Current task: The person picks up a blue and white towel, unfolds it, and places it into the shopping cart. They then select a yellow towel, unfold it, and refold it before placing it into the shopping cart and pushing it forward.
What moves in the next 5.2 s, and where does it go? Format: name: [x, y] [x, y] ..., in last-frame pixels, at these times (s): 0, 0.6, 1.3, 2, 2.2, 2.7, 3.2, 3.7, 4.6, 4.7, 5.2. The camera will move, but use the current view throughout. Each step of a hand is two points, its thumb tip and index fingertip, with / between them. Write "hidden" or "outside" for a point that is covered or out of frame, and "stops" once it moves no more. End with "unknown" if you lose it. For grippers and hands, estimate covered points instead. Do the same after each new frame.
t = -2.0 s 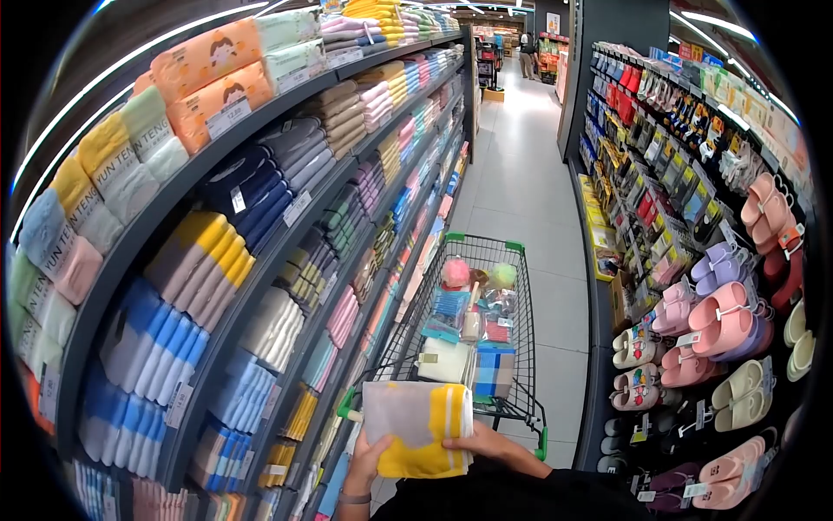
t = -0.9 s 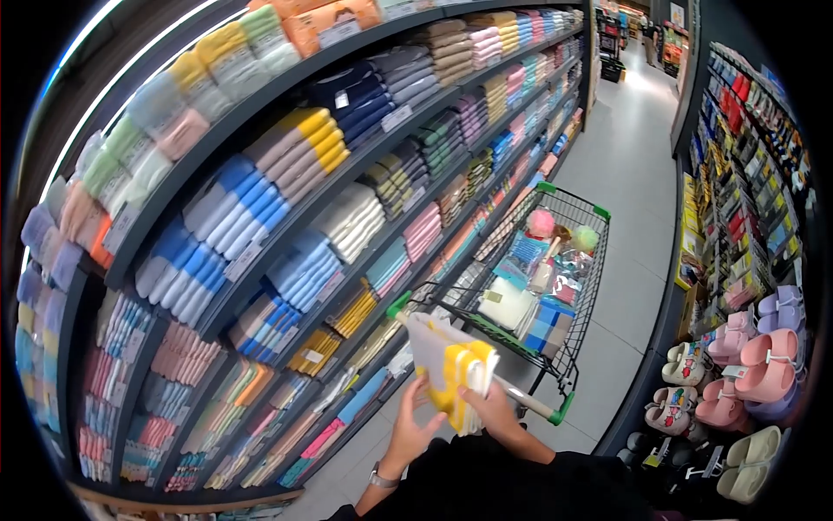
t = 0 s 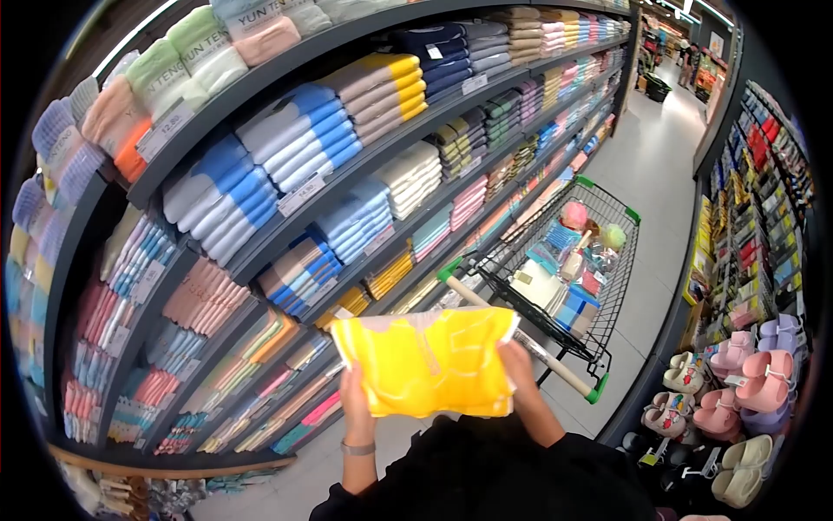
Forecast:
yellow and gray towel: [424, 363] [408, 382] [457, 352] [450, 370] [452, 371] [455, 371] [475, 383] [496, 405] [417, 424] [405, 423] [356, 422]
left hand: [355, 363]/[365, 353] [338, 355]/[356, 340] [448, 382]/[451, 360] [364, 369]/[370, 361] [363, 368]/[368, 363] [364, 362]/[368, 359] [443, 369]/[440, 353] [482, 399]/[476, 392] [435, 401]/[431, 395] [409, 400]/[407, 397] [360, 425]/[350, 405]
right hand: [498, 343]/[488, 342] [495, 360]/[490, 350] [457, 391]/[453, 363] [526, 345]/[518, 337] [532, 347]/[525, 339] [541, 341]/[528, 339] [504, 366]/[489, 360] [423, 453]/[409, 439] [387, 434]/[375, 414] [389, 418]/[379, 402] [362, 398]/[360, 391]

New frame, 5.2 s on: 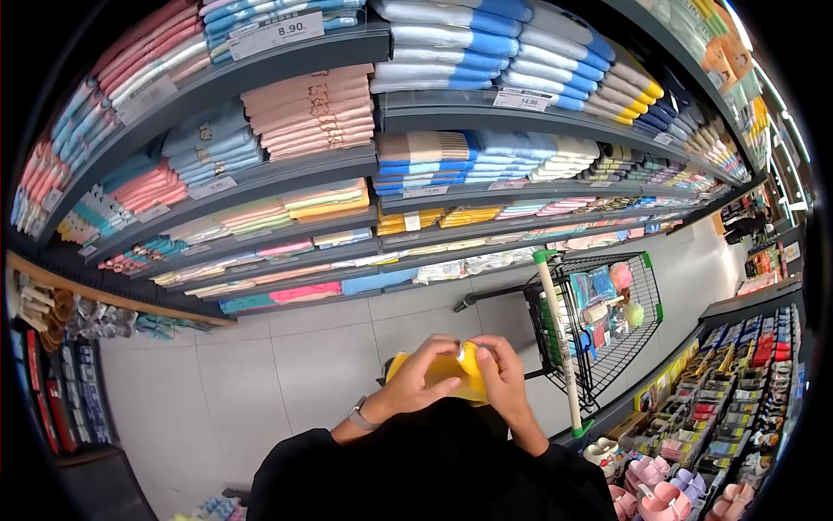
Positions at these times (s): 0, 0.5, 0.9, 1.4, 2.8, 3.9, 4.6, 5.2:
yellow and gray towel: [453, 373] [454, 372] [466, 363] [490, 380] [473, 460] [452, 416] [422, 419] [440, 439]
left hand: [456, 378]/[458, 351] [469, 361]/[469, 360] [444, 318]/[451, 318] [488, 368]/[485, 371] [424, 462]/[425, 455] [333, 415]/[339, 407] [381, 400]/[393, 392] [500, 483]/[509, 472]
right hand: [478, 350]/[474, 340] [467, 368]/[469, 362] [483, 391]/[486, 389] [519, 394]/[511, 390] [481, 379]/[471, 365] [533, 392]/[521, 375] [491, 425]/[483, 422] [451, 429]/[464, 412]

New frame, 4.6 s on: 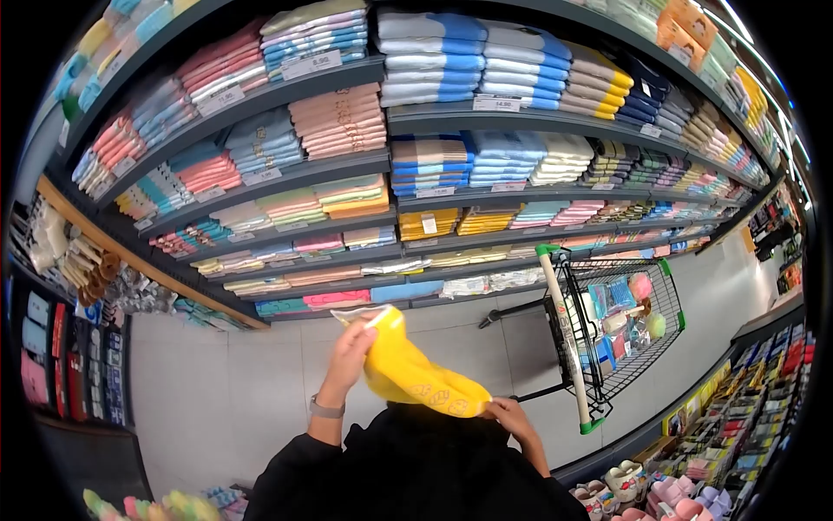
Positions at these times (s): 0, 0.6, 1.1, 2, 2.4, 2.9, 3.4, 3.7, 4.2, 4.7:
yellow and gray towel: [414, 375] [430, 397] [426, 401] [457, 394] [500, 335] [531, 367] [535, 377] [531, 376] stops
left hand: [371, 329]/[383, 326] [479, 436]/[491, 429] [482, 447]/[490, 442] [471, 431]/[464, 425] [421, 403]/[423, 388] [391, 388]/[392, 380] [371, 394]/[369, 388] [370, 401]/[367, 395] [377, 415]/[378, 408] [362, 408]/[365, 405]
right hand: [489, 404]/[482, 402] [444, 395]/[461, 386] [456, 411]/[457, 379] [496, 363]/[497, 364] [590, 308]/[582, 294] [649, 351]/[644, 334] [650, 361]/[645, 347] [647, 361]/[641, 348] [646, 364]/[638, 351] [651, 362]/[644, 348]

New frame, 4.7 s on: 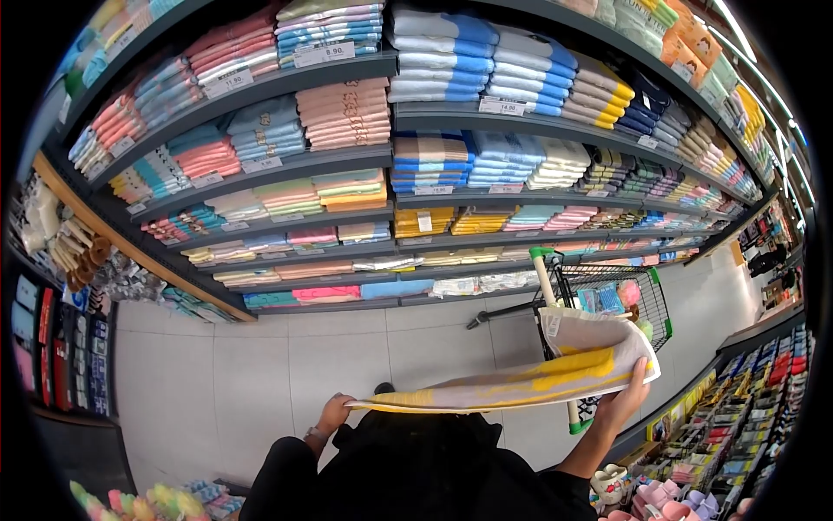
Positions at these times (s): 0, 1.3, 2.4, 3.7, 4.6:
yellow and gray towel: [523, 380] [423, 319] [474, 375] [487, 364] [496, 365]
left hand: [352, 403]/[355, 401] [235, 279]/[241, 277] [477, 336]/[499, 337] [474, 347]/[477, 346] [471, 350]/[471, 335]
right hand: [645, 361]/[637, 348] [601, 312]/[594, 301] [500, 360]/[489, 349] [498, 349]/[494, 338] [522, 345]/[518, 338]

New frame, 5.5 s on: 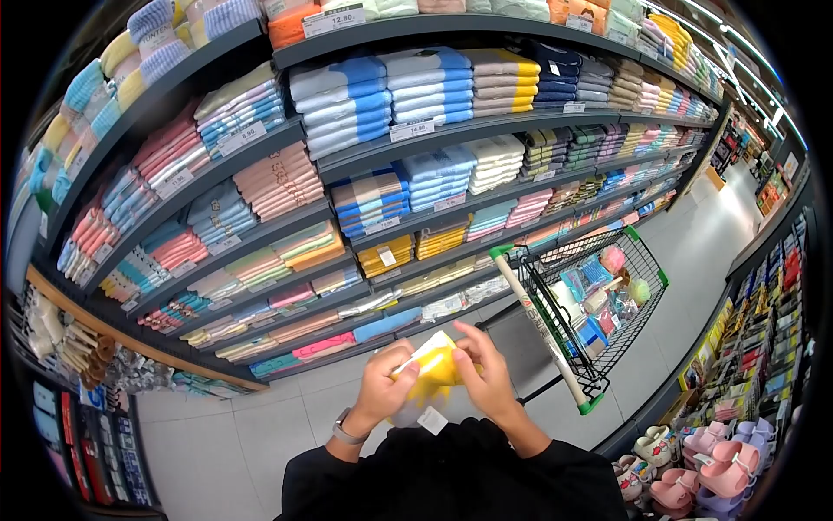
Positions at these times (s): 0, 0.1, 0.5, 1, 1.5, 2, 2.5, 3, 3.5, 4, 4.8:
yellow and gray towel: [428, 373] [426, 374] [419, 381] [461, 352] [429, 336] [428, 341] [437, 347] [395, 389] [460, 327] [513, 418] [551, 432]
left hand: [417, 366]/[407, 374] [417, 365]/[407, 373] [426, 368]/[418, 374] [388, 375]/[383, 379] [290, 366]/[283, 363] [309, 354]/[298, 349] [299, 367]/[308, 350] [390, 341]/[383, 335] [327, 323]/[333, 322] [383, 512]/[405, 509] [512, 415]/[520, 408]
right hand: [454, 354]/[450, 341] [448, 361]/[445, 348] [444, 362]/[440, 357] [524, 294]/[517, 292] [546, 296]/[531, 291] [537, 282]/[527, 279] [557, 307]/[545, 305] [452, 374]/[439, 373] [579, 302]/[567, 293] [626, 317]/[607, 317] [640, 410]/[634, 391]

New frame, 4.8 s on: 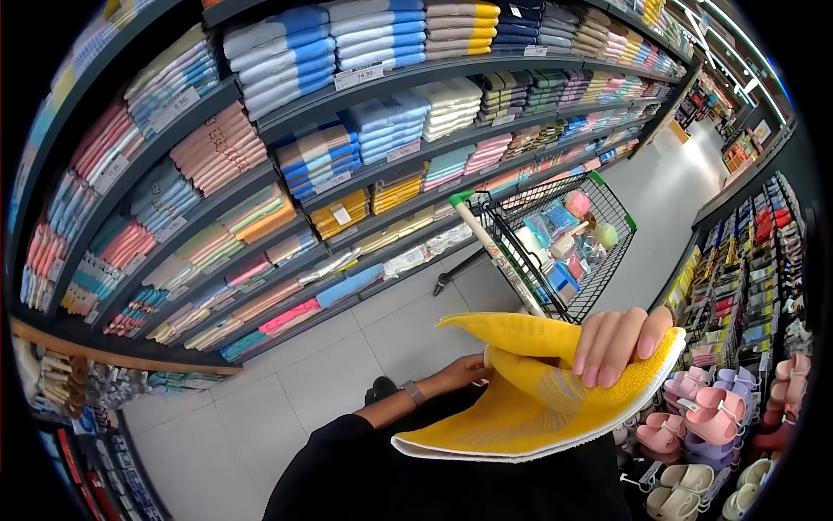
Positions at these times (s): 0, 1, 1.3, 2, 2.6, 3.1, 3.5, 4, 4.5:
yellow and gray towel: [540, 391] [531, 361] [532, 361] [557, 345] [451, 286] [455, 331] [457, 409] [412, 374] [441, 305]
left hand: [492, 371]/[499, 362] [403, 323]/[411, 317] [406, 325]/[413, 319] [464, 411]/[482, 384] [322, 299]/[319, 278] [253, 334]/[251, 331] [200, 403]/[213, 402] [438, 325]/[432, 327] [403, 330]/[395, 314]
right hand: [652, 372]/[644, 351] [669, 341]/[671, 322] [672, 329]/[668, 319] [673, 298]/[649, 282] [589, 232]/[576, 225] [611, 305]/[591, 298] [636, 398]/[612, 409] [446, 347]/[429, 343] [474, 275]/[463, 263]

